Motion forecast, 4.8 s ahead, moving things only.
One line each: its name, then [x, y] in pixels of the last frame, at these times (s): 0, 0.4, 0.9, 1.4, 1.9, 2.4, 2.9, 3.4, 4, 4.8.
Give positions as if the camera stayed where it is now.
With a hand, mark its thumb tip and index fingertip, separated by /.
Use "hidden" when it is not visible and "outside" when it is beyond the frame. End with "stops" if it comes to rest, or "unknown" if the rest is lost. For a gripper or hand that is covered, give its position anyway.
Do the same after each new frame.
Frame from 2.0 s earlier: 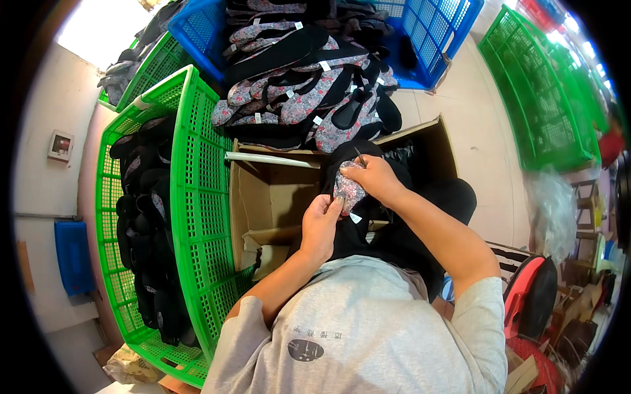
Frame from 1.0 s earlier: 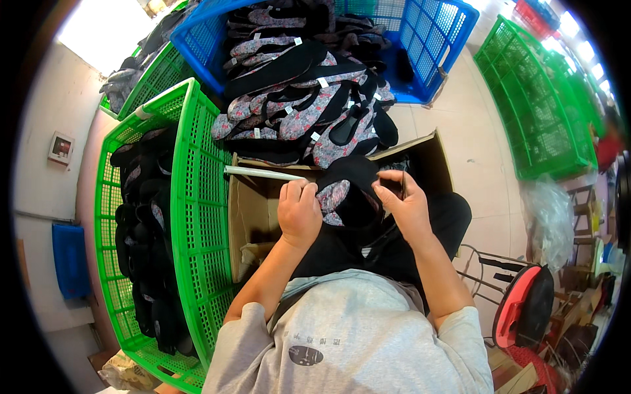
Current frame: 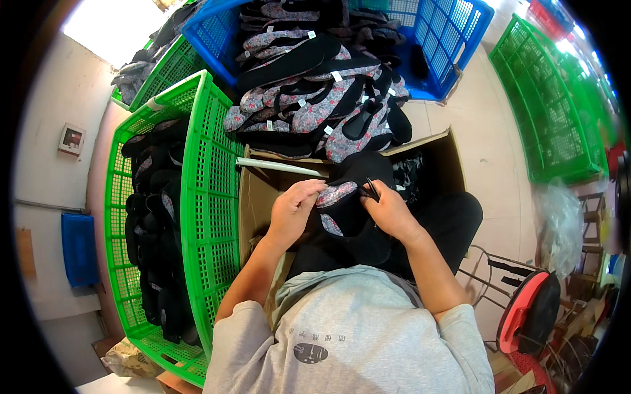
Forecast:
black fabric shoe with floral lining: [347, 217] [350, 216] [350, 213] [348, 204] [352, 205] [348, 212] [364, 217] [358, 205] [367, 201] [181, 216]
small black thread snips: [372, 190] [373, 202] [375, 208] [363, 211] [371, 218] [377, 223] [393, 223] hidden hidden [406, 220]
left hand: [319, 199]/[326, 190] [340, 223]/[342, 205] [338, 204]/[338, 192] [324, 183]/[323, 181] [323, 194]/[325, 186] [297, 185]/[308, 157] [347, 184]/[328, 154] [309, 165]/[318, 165] [321, 180]/[312, 160] [296, 218]/[280, 206]
right hand: [363, 199]/[366, 190] [365, 210]/[371, 195] [372, 217]/[373, 205] [363, 218]/[365, 209] [367, 224]/[370, 215] [369, 236]/[368, 225] [384, 230]/[380, 217] [395, 204]/[392, 200] [400, 204]/[396, 202] [414, 201]/[409, 200]

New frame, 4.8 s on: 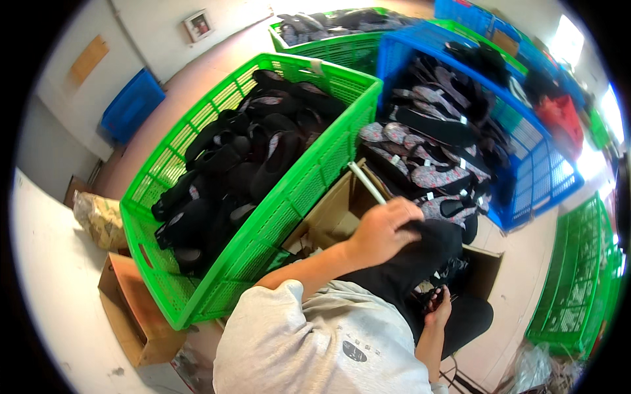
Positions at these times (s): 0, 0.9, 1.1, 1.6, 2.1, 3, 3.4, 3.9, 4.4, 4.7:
black fabric shoe with floral lining: [441, 176] [441, 176] [441, 176] [435, 179] [433, 197] [416, 271] [413, 274] [406, 274] [397, 284] [408, 282]
left hand: [412, 236]/[417, 220] [360, 183]/[364, 167] [377, 206]/[383, 191] [418, 178]/[408, 172] [391, 199]/[395, 194] [371, 258]/[393, 245] [427, 281]/[439, 277] [427, 285]/[426, 277] [430, 287]/[428, 285] [440, 284]/[428, 280]
right hand: [449, 288]/[446, 286] [441, 292]/[442, 284] [441, 291]/[441, 283] [433, 292]/[435, 287] [433, 290]/[434, 286] [430, 289]/[430, 282] [430, 291]/[430, 282] [419, 283]/[417, 285] [420, 291]/[420, 287] [436, 301]/[428, 299]

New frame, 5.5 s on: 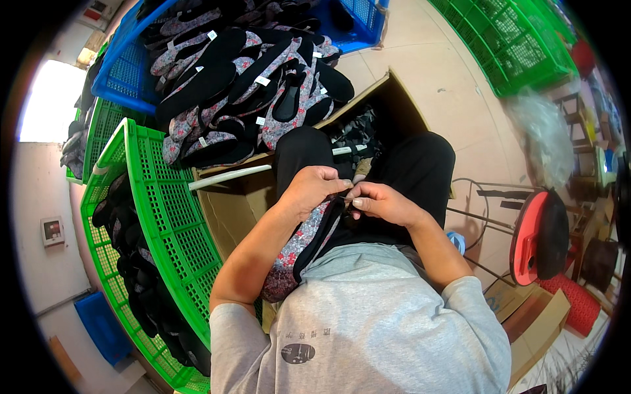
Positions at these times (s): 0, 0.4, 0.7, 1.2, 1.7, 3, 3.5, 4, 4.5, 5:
small black thread snips: [349, 200] [348, 199] [348, 199] [344, 197] [344, 197] [345, 202] [340, 207] [337, 206] [340, 203] [342, 197]
left hand: [348, 182]/[339, 190] [347, 183]/[340, 190] [347, 182]/[340, 190] [346, 182]/[343, 189] [348, 182]/[343, 190] [324, 208]/[335, 200] [314, 204]/[322, 194] [314, 202]/[323, 193] [316, 202]/[324, 190] [318, 219]/[318, 187]
right hand: [354, 202]/[349, 204] [353, 199]/[348, 203] [354, 200]/[350, 204] [348, 197]/[349, 204] [348, 196]/[349, 203] [352, 200]/[343, 203] [332, 217]/[334, 205] [330, 215]/[331, 205] [345, 199]/[340, 196] [330, 211]/[341, 184]

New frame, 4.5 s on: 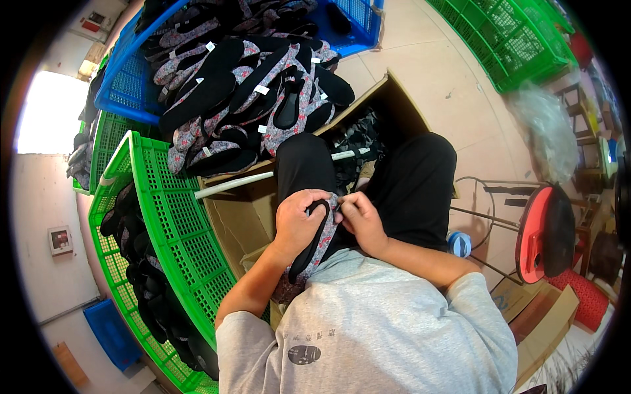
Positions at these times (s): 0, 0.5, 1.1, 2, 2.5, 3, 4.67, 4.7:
black fabric shoe with floral lining: [312, 246] [315, 249] [316, 245] [320, 206] [324, 229] [335, 246] [317, 216] [317, 216]
small black thread snips: [342, 208] [345, 201] [350, 207] [344, 136] [340, 166] [348, 197] [357, 200] [358, 200]
left hand: [319, 207]/[326, 195] [321, 223]/[320, 192] [316, 221]/[312, 209] [313, 173]/[309, 144] [307, 207]/[311, 194] [322, 228]/[335, 226] [320, 186]/[318, 177] [320, 185]/[319, 177]
right hand: [347, 203]/[342, 201] [333, 216]/[343, 188] [357, 210]/[337, 192] [335, 166]/[328, 139] [342, 199]/[323, 182] [340, 221]/[318, 194] [337, 215]/[342, 205] [337, 214]/[343, 205]

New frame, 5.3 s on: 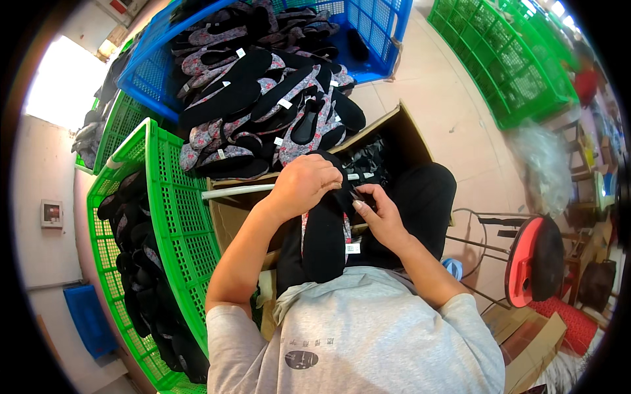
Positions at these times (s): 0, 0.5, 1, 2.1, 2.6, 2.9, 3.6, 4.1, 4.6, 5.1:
small black thread snips: [361, 198] [351, 197] [352, 199] [355, 200] [351, 186] [335, 184] [327, 180] [328, 178] [328, 177] [345, 189]
left hand: [337, 186]/[334, 182] [342, 183]/[339, 181] [350, 173]/[348, 170] [316, 186]/[316, 182] [315, 175]/[314, 179] [316, 170]/[320, 172] [319, 168]/[322, 170] [319, 168]/[322, 170] [318, 168]/[321, 171] [335, 152]/[332, 154]
right hand: [357, 204]/[358, 192] [347, 204]/[350, 195] [347, 203]/[349, 198] [352, 204]/[352, 197] [350, 193]/[352, 185] [338, 191]/[341, 179] [331, 187]/[337, 178] [333, 184]/[338, 177] [331, 185]/[338, 176] [334, 199]/[339, 181]

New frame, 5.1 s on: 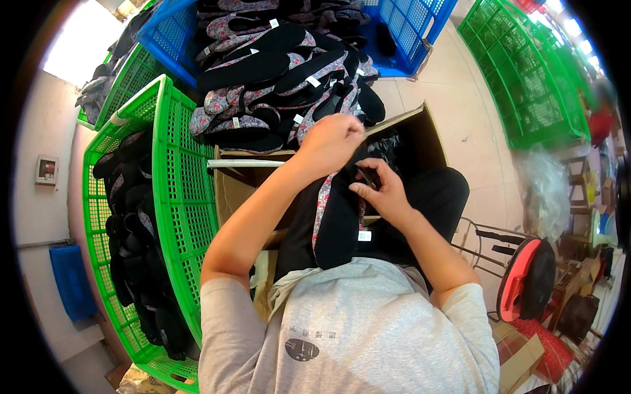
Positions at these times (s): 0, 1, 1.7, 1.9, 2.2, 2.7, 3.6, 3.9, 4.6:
black fabric shoe with floral lining: [336, 214] [342, 213] [340, 215] [338, 215] [313, 189] [313, 185] [265, 164] [261, 161] [393, 187]
small black thread snips: [366, 177] [367, 182] [375, 193] [375, 191] [373, 204] [370, 190] [386, 194] [388, 193] hidden
left hand: [364, 138]/[360, 140] [342, 180]/[337, 176] [321, 191]/[320, 188] [322, 189]/[317, 186] [281, 168]/[278, 168] [302, 184]/[299, 176] [243, 162]/[252, 152] [240, 161]/[249, 152] [378, 174]/[384, 170]
right hand: [353, 186]/[360, 168] [350, 181]/[361, 174] [366, 194]/[369, 185] [364, 192]/[368, 184] [364, 212]/[362, 195] [353, 210]/[356, 191] [376, 190]/[370, 194] [376, 188]/[369, 191] [404, 193]/[412, 175]

